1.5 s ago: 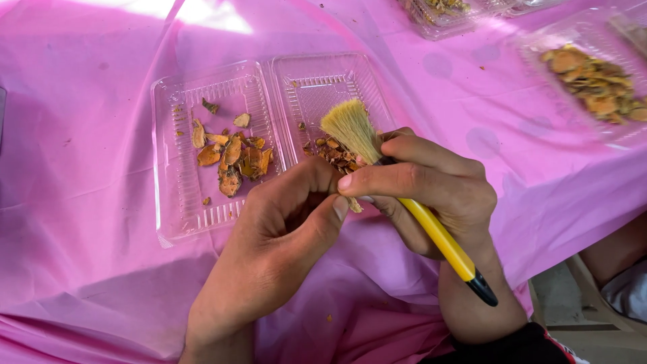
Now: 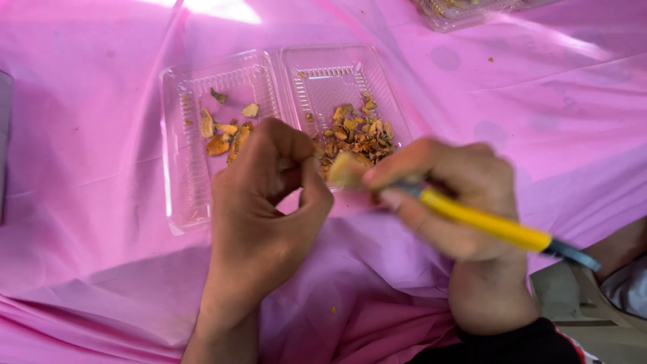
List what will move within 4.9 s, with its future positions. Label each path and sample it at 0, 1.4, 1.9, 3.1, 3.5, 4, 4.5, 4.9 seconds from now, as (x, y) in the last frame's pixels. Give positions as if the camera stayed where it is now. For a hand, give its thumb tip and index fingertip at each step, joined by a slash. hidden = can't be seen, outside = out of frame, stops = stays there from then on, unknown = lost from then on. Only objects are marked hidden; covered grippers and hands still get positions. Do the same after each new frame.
yellow-handled paintbrush: (460, 212) (434, 178) (424, 193) (432, 204) (431, 203) (462, 257) (424, 247) (464, 157)
small dried orange root slice: (318, 154) (347, 152) (341, 167) (362, 186) (359, 180) (339, 163) (279, 165) (241, 166)
left hand: (314, 171)/(310, 168) (336, 172)/(339, 175) (331, 180)/(329, 183) (351, 190)/(345, 207) (349, 197)/(347, 211) (330, 174)/(323, 196) (331, 171)/(328, 184) (257, 158)/(246, 168)
right hand: (382, 193)/(374, 182) (359, 144)/(361, 147) (354, 170)/(345, 156) (379, 191)/(374, 175) (366, 176)/(368, 163) (398, 219)/(399, 196) (371, 215)/(367, 191) (423, 129)/(398, 127)

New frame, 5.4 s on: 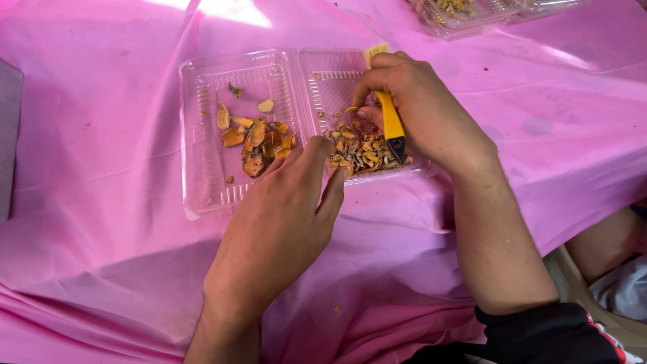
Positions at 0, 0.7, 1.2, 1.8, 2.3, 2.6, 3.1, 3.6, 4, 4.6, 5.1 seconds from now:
yellow-handled paintbrush: (387, 104) (469, 148) (531, 164) (460, 209) (449, 167) (457, 168) (469, 169) (477, 196) (507, 187) (498, 129) (458, 141)
round pale orange root slice: (351, 110) (384, 136) (366, 141) (370, 146) (374, 149) (391, 161) (386, 154) (368, 160) (354, 153) (298, 165) (301, 167)
left hand: (342, 176)/(327, 178) (381, 144)/(387, 143) (370, 150)/(369, 165) (358, 135)/(362, 142) (378, 143)/(376, 165) (393, 147)/(395, 174) (382, 168)/(388, 170) (367, 168)/(357, 177) (350, 156)/(353, 160) (284, 144)/(279, 137) (382, 183)/(369, 191)
right hand: (360, 109)/(355, 113) (402, 132)/(396, 128) (471, 152)/(484, 99) (412, 185)/(409, 150) (383, 165)/(397, 135) (399, 163)/(399, 143) (404, 149)/(402, 148) (427, 186)/(428, 154) (434, 178)/(428, 167) (461, 104)/(427, 115) (404, 145)/(415, 149)

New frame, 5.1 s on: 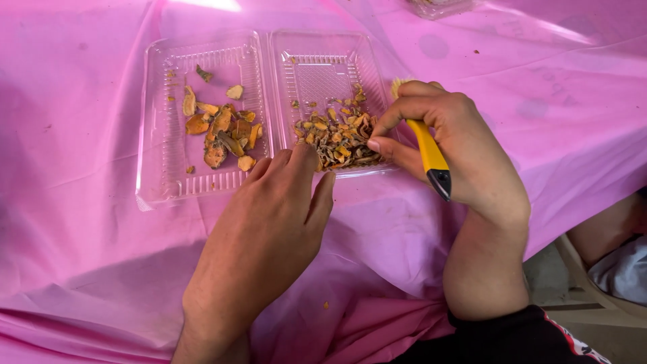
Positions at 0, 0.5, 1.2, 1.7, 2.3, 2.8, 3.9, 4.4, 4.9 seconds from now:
yellow-handled paintbrush: (424, 139) (437, 149) (414, 155) (465, 195) (426, 187) (428, 212) (551, 145) (576, 129) (552, 134)
long dried brown root slice: hidden (351, 136) (332, 139) (326, 145) (350, 163) (335, 165) (193, 135) stops
left hand: (331, 182)/(318, 190) (323, 159)/(328, 152) (327, 156)/(323, 168) (315, 165)/(316, 176) (343, 184)/(344, 186) (326, 171)/(298, 199) (424, 302)/(429, 290) (438, 343)/(433, 348) (439, 325)/(436, 330)
right hand: (366, 141)/(376, 146) (368, 134)/(370, 128) (361, 125)/(354, 106) (407, 163)/(420, 125) (361, 166)/(363, 155) (368, 182)/(368, 164) (485, 94)/(492, 72) (510, 80)/(529, 55) (487, 81)/(497, 61)

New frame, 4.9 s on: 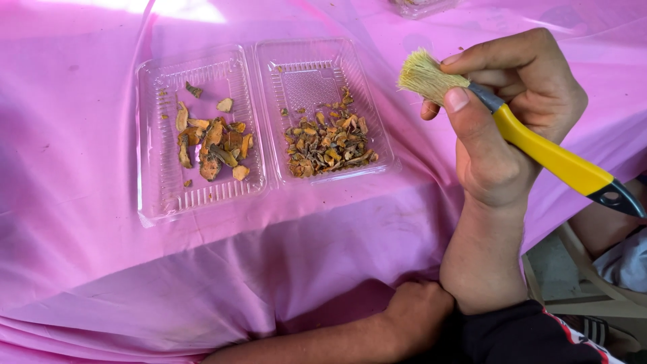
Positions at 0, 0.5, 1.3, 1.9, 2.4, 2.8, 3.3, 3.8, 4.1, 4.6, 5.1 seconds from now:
yellow-handled paintbrush: (516, 131) (521, 135) (453, 174) (454, 177) (436, 182) (523, 201) (487, 240) (421, 240) (421, 187) (432, 174) (449, 205)
jagged yellow-brown root slice: hidden hidden (370, 152) (379, 137) (368, 138) (354, 142) (340, 139) (316, 150) (333, 157) (355, 161) (321, 163)
left hand: (439, 315)/(436, 319) (434, 308)/(427, 299) (367, 167)/(340, 148) (374, 161)/(365, 143) (369, 157)/(369, 160) (333, 156)/(348, 167) (329, 158)/(326, 169) (317, 159)/(303, 180) (330, 175)/(314, 197) (342, 179)/(348, 167) (314, 172)/(304, 194)
right hand: (453, 87)/(462, 66) (456, 88)/(464, 67) (393, 184)/(379, 137) (401, 135)/(401, 121) (382, 135)/(396, 122) (477, 167)/(566, 99) (416, 195)/(417, 164) (365, 195)/(345, 183) (355, 156)/(348, 137) (360, 163)/(355, 151) (373, 189)/(378, 160)

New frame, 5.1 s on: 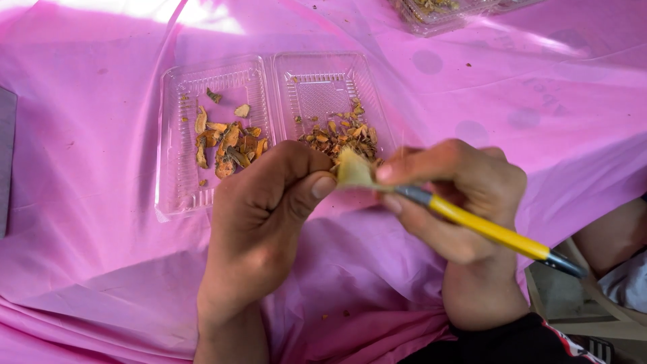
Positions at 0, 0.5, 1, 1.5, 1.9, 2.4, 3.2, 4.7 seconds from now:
yellow-handled paintbrush: (455, 213) (486, 148) (421, 129) (352, 127) (373, 122) (435, 126) (473, 121) (419, 152)
jagged yellow-brown root slice: (335, 170) (232, 162) hidden hidden hidden hidden hidden hidden
small dried tan root slice: hidden hidden hidden hidden (333, 112) (355, 118) (342, 121) (357, 132)
left hand: (329, 177)/(317, 198) (249, 157)/(253, 156) (332, 193)/(312, 176) (332, 189)/(317, 176) (336, 191)/(312, 184) (343, 135)/(346, 139) (335, 142)/(332, 137) (347, 143)/(347, 145)
right hand: (382, 196)/(388, 169) (431, 108)/(428, 100) (380, 114)/(369, 110) (314, 130)/(310, 132) (332, 106)/(338, 116) (366, 110)/(368, 119) (428, 108)/(471, 53) (353, 146)/(361, 122)

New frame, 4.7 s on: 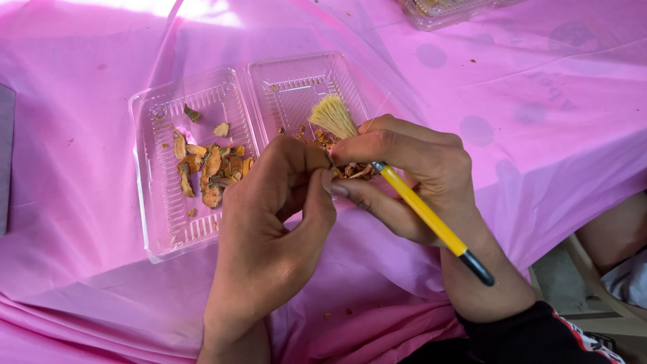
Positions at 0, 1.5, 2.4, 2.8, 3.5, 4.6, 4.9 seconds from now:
yellow-handled paintbrush: (400, 188) (447, 227) (387, 148) (388, 145) (408, 148) (439, 203) (426, 203)
small dried tan root slice: (333, 170) (310, 150) hidden hidden hidden hidden hidden
small dried tan root slice: hidden hidden hidden (332, 156) (328, 152) (300, 156) (307, 165)
left hand: (323, 181)/(321, 190) (304, 164)/(312, 171) (298, 179)/(294, 192) (295, 179)/(293, 193) (324, 166)/(324, 163) (297, 160)/(290, 186) (304, 175)/(307, 185)
right hand: (329, 184)/(336, 156) (368, 212)/(365, 195) (338, 147)/(324, 146) (335, 156)/(337, 152) (337, 147)/(342, 144) (379, 184)/(400, 154) (367, 175)/(363, 160)

